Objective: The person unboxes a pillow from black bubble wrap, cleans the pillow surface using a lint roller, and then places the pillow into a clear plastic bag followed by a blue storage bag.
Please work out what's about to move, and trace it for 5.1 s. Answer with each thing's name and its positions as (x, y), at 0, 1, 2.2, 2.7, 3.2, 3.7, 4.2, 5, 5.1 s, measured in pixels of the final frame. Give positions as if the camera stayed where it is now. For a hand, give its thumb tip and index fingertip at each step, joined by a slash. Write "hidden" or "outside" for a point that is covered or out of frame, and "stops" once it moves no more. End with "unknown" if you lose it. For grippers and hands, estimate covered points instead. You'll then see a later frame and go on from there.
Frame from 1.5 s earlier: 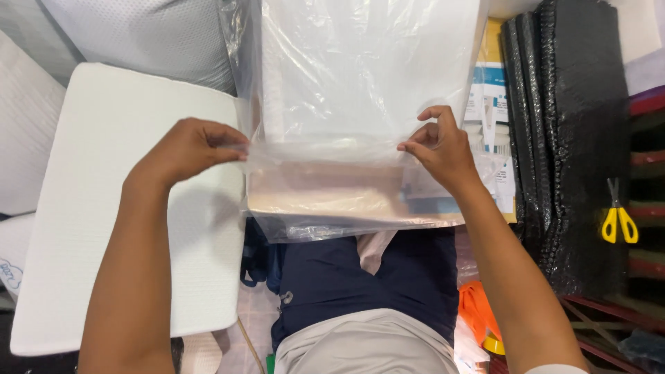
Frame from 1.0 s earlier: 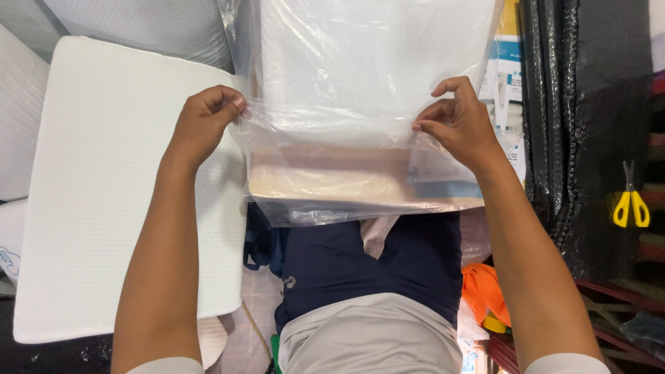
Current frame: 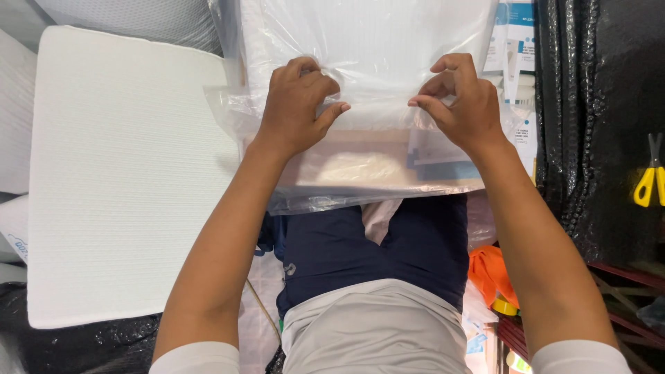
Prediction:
white pillow in clear plastic bag: (366, 36) (367, 69) (362, 43) (364, 42) (361, 38) (365, 38) (366, 35) outside outside
left hand: (347, 106)/(333, 97) (348, 88)/(327, 96) (347, 87)/(330, 95) (350, 88)/(331, 95) (351, 88)/(334, 94) (352, 88)/(334, 93) (352, 88)/(334, 92) (342, 86)/(334, 90) (343, 87)/(335, 89)
right hand: (409, 99)/(439, 72) (405, 92)/(440, 63) (398, 76)/(403, 76) (381, 82)/(388, 75) (376, 87)/(379, 82) (381, 89)/(381, 86) (379, 86)/(377, 83) (380, 80)/(398, 53) (380, 79)/(395, 57)

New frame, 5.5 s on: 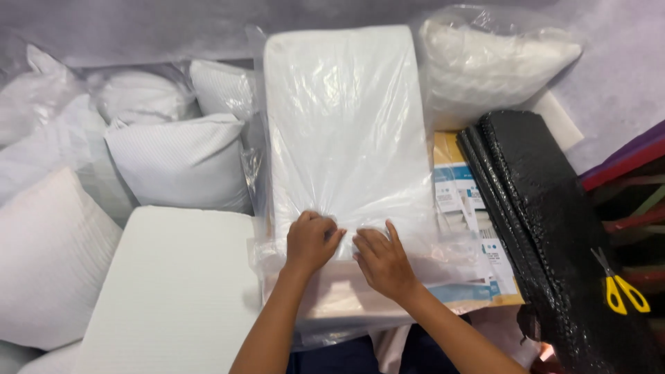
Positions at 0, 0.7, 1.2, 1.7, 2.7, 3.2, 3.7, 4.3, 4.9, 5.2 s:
white pillow in clear plastic bag: (348, 140) (357, 154) (352, 153) (351, 153) (417, 54) (367, 264) (374, 245) (366, 229) stops
unwrapped white foam pillow: (177, 301) (177, 301) (177, 301) (177, 301) (177, 301) (177, 301) (177, 301) (177, 301) (150, 341) (142, 348)
left hand: (340, 232)/(334, 232) (289, 227)/(271, 208) (287, 227)/(271, 209) (278, 169)/(258, 159) (160, 142)/(222, 133) (286, 270)/(276, 262) (313, 253)/(289, 241) (236, 355)/(221, 338) (212, 362)/(217, 349) outside
right hand: (354, 252)/(352, 238) (403, 235)/(412, 218) (404, 221)/(415, 205) (420, 139)/(433, 135) (536, 134)/(518, 112) (433, 252)/(441, 233) (444, 241)/(457, 217) (408, 267)/(409, 251) (313, 367)/(303, 350) outside/(232, 314)

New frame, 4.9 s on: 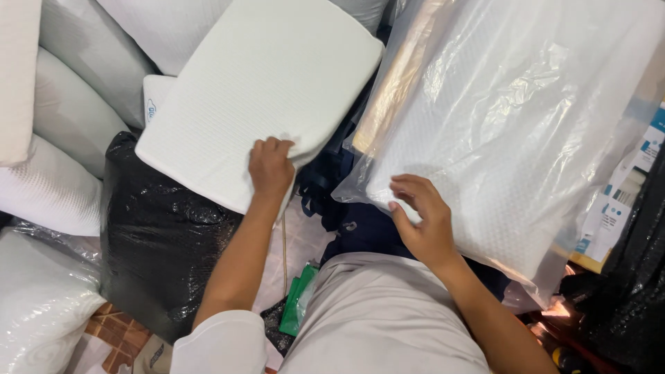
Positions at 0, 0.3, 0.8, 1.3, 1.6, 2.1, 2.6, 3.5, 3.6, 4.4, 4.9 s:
unwrapped white foam pillow: (260, 99) (274, 88) (211, 87) (243, 100) (243, 99) (243, 111) stops
blue storage bag with clear window: hidden hidden hidden hidden hidden hidden hidden (344, 114) (346, 108) (409, 101) (470, 140)
left hand: (285, 154)/(293, 146) (250, 143)/(265, 146) (257, 178)/(246, 148) (304, 169)/(295, 148) (314, 163)/(310, 140) (373, 130)/(360, 105) (366, 128)/(352, 108) (322, 114)/(324, 117) (331, 110)/(331, 114) (430, 180)/(439, 165) (391, 137)/(371, 106)
right hand: (390, 200)/(389, 182) (290, 140)/(334, 117) (277, 176)/(293, 146) (459, 315)/(425, 293) (544, 236)/(551, 207) (528, 163)/(573, 148) (530, 162)/(574, 147) (507, 165)/(509, 156) (450, 163)/(452, 149) (457, 141)/(456, 126) (553, 204)/(561, 197)

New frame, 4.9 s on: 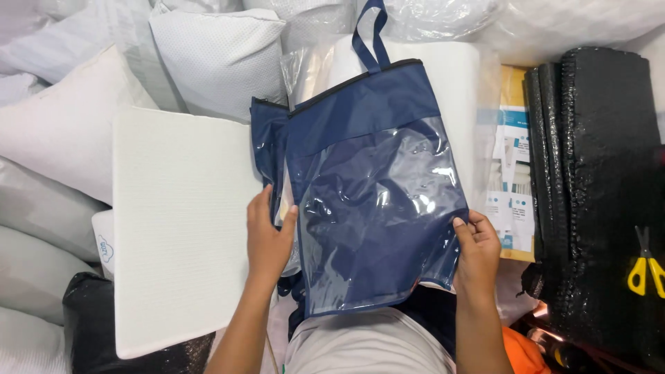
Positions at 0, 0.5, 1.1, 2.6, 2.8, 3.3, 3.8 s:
blue storage bag with clear window: (364, 192) (360, 195) (350, 212) (354, 78) (355, 69) (367, 115) (384, 111)
left hand: (293, 212)/(273, 192) (300, 205)/(290, 187) (295, 232)/(304, 204) (218, 127)/(219, 129) (203, 100)/(210, 101) (196, 115)/(202, 115) (379, 225)/(394, 198)
right hand: (457, 221)/(461, 213) (447, 230)/(459, 217) (358, 156)/(354, 141) outside outside (483, 140)/(497, 139) (475, 148)/(495, 137)

